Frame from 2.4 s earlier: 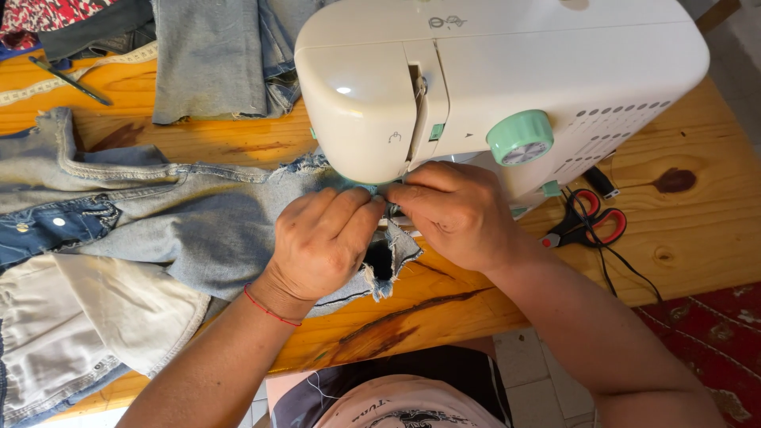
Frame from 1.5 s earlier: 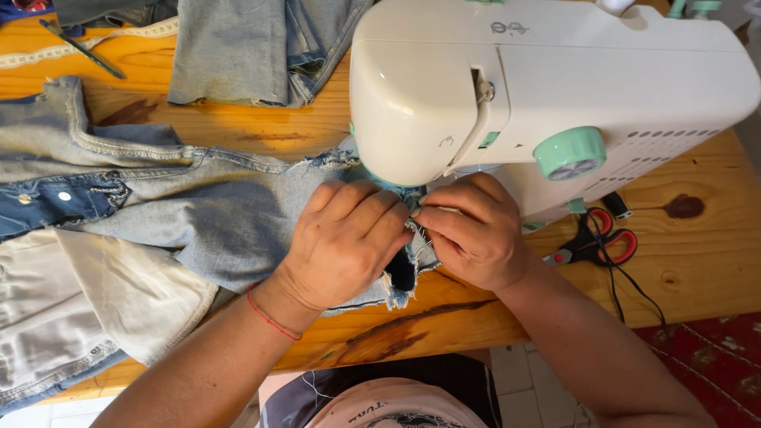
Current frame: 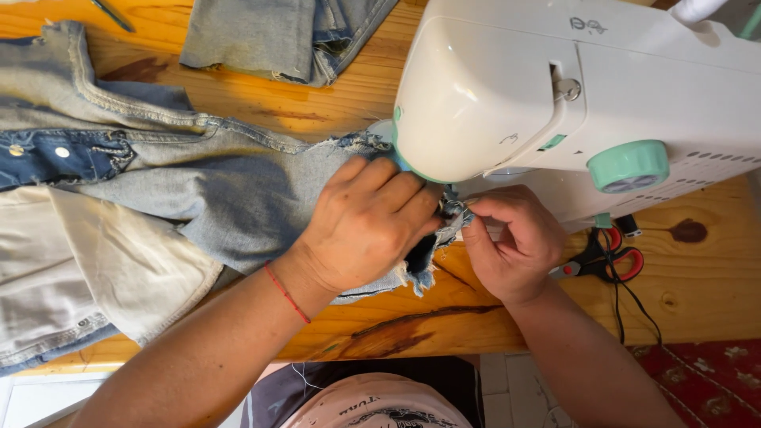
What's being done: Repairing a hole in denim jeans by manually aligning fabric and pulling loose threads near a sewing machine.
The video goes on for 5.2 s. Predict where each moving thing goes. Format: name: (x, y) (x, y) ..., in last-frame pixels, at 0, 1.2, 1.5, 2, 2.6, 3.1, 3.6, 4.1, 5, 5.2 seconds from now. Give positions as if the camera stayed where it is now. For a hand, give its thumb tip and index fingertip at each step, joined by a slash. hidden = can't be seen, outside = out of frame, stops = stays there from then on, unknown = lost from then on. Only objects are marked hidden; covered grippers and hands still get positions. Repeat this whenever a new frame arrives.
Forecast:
inside-out torn denim jeans: (216, 194) (224, 194) (230, 198) (230, 210) (219, 213) (227, 215) stops
left hand: (450, 217)/(428, 204) (453, 213)/(444, 216) (447, 252)/(451, 225) (276, 270)/(277, 249) (428, 273)/(373, 242) (375, 282)/(387, 279) (396, 279)/(389, 260) (422, 314)/(430, 286) (441, 310)/(443, 301) (443, 315)/(449, 300)
right hand: (470, 203)/(473, 208) (459, 211)/(461, 217) (466, 210)/(464, 216) (467, 220)/(459, 226) (449, 227)/(431, 236) (447, 227)/(435, 239) (451, 227)/(438, 231) (457, 227)/(440, 238) (461, 266)/(455, 271) (458, 265)/(458, 273)

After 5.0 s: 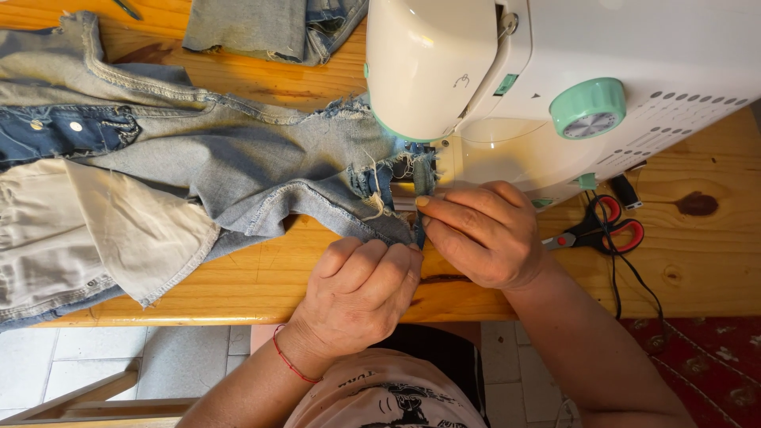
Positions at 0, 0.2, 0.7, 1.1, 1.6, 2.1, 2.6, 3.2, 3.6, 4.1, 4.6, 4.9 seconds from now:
inside-out torn denim jeans: (207, 164) (205, 162) (202, 160) (208, 163) (229, 163) (237, 164) (241, 163) (235, 160) (232, 153) (212, 155) (213, 154) (205, 149)
left hand: (411, 260)/(415, 253) (409, 261)/(419, 250) (403, 234)/(421, 208) (396, 242)/(409, 216) (412, 211)/(412, 203) (416, 209)/(416, 200) (432, 200)/(429, 206) (425, 232)/(427, 238) (410, 198)/(416, 172) (420, 157)/(401, 173) (407, 150)/(392, 165) (398, 148)/(384, 162)
right hand: (430, 218)/(428, 225) (429, 218)/(431, 228) (430, 210)/(441, 220) (426, 203)/(436, 226) (449, 147)/(429, 149) (434, 156)/(422, 160) (440, 151)/(430, 164) (433, 176)/(443, 196) (433, 184)/(433, 193) (431, 162)/(446, 168) (429, 178)/(436, 191) (424, 181)/(425, 195)

